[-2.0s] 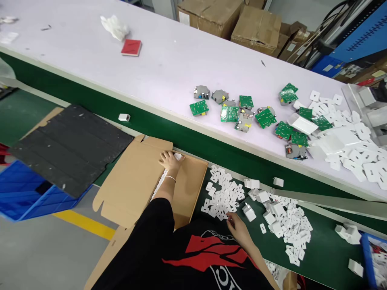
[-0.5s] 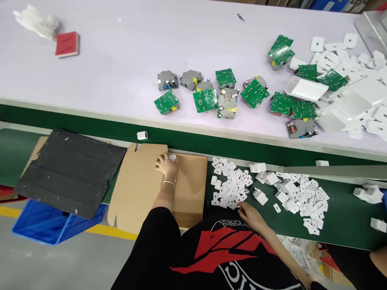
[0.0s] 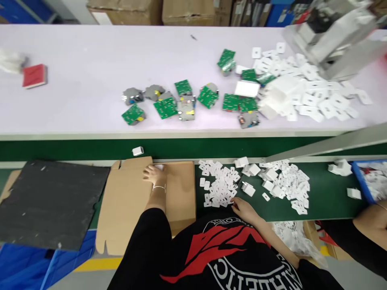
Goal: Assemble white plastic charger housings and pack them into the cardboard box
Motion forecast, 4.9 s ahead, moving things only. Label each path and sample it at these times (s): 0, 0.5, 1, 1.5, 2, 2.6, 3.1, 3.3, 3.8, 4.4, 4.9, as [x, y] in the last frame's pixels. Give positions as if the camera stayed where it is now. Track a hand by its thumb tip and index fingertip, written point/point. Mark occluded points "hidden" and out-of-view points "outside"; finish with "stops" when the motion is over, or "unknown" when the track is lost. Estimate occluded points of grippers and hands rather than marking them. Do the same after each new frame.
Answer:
white charger housing: [249, 188] [249, 188] [250, 191] [272, 207] [291, 228] [293, 231] [269, 213] [272, 211] [274, 206] [279, 212] [285, 231]
white charger cover plate: [266, 197] [266, 197] [268, 201] [271, 204] [325, 232] [305, 233] hidden hidden hidden hidden hidden
white charger housing: [138, 151] [138, 151] [138, 151] [138, 151] [138, 151] [138, 151] [138, 151] [216, 152] [226, 171] [252, 188] [249, 186]
left hand: [164, 166]/[154, 166] [201, 187]/[201, 180] [256, 196]/[252, 186] [275, 207]/[273, 197] [295, 225]/[293, 223] [303, 234]/[298, 220] [244, 175]/[242, 171] [224, 154]/[218, 146] [232, 172]/[228, 165] [258, 193]/[255, 184] [293, 245]/[290, 226]
right hand: [233, 206]/[230, 204] [267, 207]/[267, 201] [269, 203]/[266, 202] [270, 206]/[269, 203] [321, 232]/[317, 224] [306, 233]/[290, 217] [280, 212]/[268, 209] [283, 209]/[271, 207] [282, 204]/[275, 207] [289, 211]/[280, 211] [296, 241]/[283, 218]

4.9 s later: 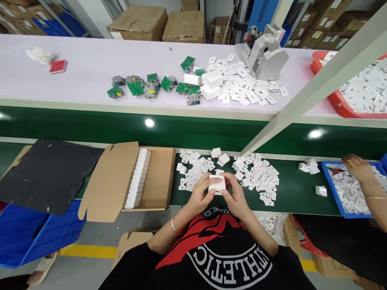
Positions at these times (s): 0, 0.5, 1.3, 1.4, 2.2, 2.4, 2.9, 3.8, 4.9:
white charger housing: [216, 185] [218, 190] [205, 190] [202, 190] [171, 204] [171, 198] [164, 193] [130, 202] [140, 205]
left hand: [215, 189]/[222, 182] [213, 192]/[223, 188] [196, 192]/[208, 188] [190, 194]/[206, 186] [155, 217]/[173, 200] [157, 211]/[158, 183] [155, 195]/[158, 181] [142, 198]/[134, 197] [140, 177]/[130, 178]
right hand: [220, 189]/[219, 177] [221, 192]/[220, 184] [206, 193]/[207, 185] [204, 192]/[204, 184] [168, 214]/[170, 195] [170, 208]/[167, 194] [165, 202]/[166, 184] [214, 191]/[217, 188] [216, 192]/[217, 192]

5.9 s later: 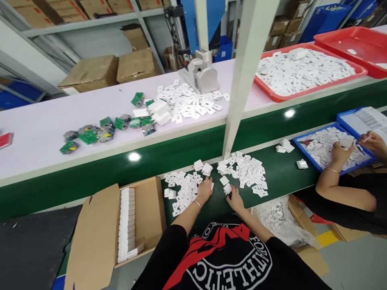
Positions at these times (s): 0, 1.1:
white charger housing: [211, 185] [206, 192]
left hand: [213, 189]/[212, 179] [197, 191]/[210, 187]
right hand: [229, 196]/[230, 186] [224, 188]/[221, 181]

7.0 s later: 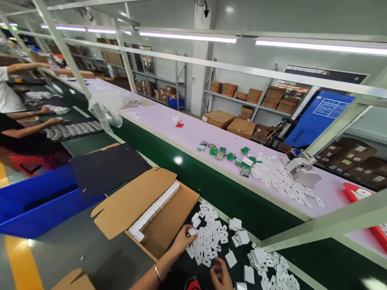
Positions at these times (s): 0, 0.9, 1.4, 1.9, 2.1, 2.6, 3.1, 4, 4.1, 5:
white charger housing: [192, 232] [146, 227] hidden hidden hidden hidden hidden [171, 259] stops
white charger housing: [241, 286] [241, 286] outside outside outside outside outside outside outside outside
left hand: [196, 236]/[192, 229] [147, 233]/[146, 230] unknown
right hand: [210, 268]/[213, 261] [213, 281]/[213, 279] outside outside outside outside unknown

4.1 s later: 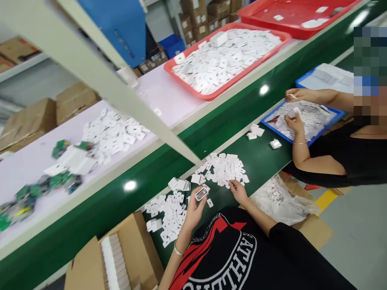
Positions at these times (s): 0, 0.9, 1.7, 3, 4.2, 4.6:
white charger housing: [201, 193] [208, 200] [212, 200] [216, 200] [203, 209] [201, 213]
white charger cover plate: [230, 184] [208, 196] hidden hidden hidden hidden
left hand: [202, 196]/[200, 188] [201, 196]/[207, 194] [186, 210]/[179, 203] [179, 212]/[173, 205] unknown
right hand: [226, 183]/[224, 184] [206, 198]/[205, 194] [211, 192]/[212, 200] [216, 191]/[214, 199] [201, 203]/[206, 206] [207, 214]/[201, 203]

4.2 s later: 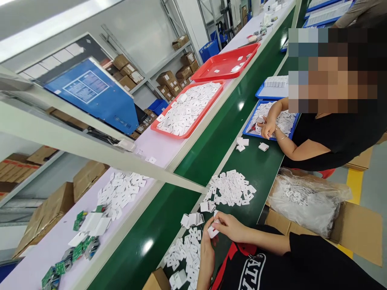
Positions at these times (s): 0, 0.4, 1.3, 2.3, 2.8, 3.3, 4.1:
white charger housing: [213, 230] [204, 227] [205, 236] [224, 251] [206, 274] [185, 287] outside
right hand: [211, 225]/[218, 227] [207, 226]/[203, 221] [206, 239]/[206, 230] [222, 254]/[226, 251] [205, 275]/[209, 269] outside/[181, 277] outside

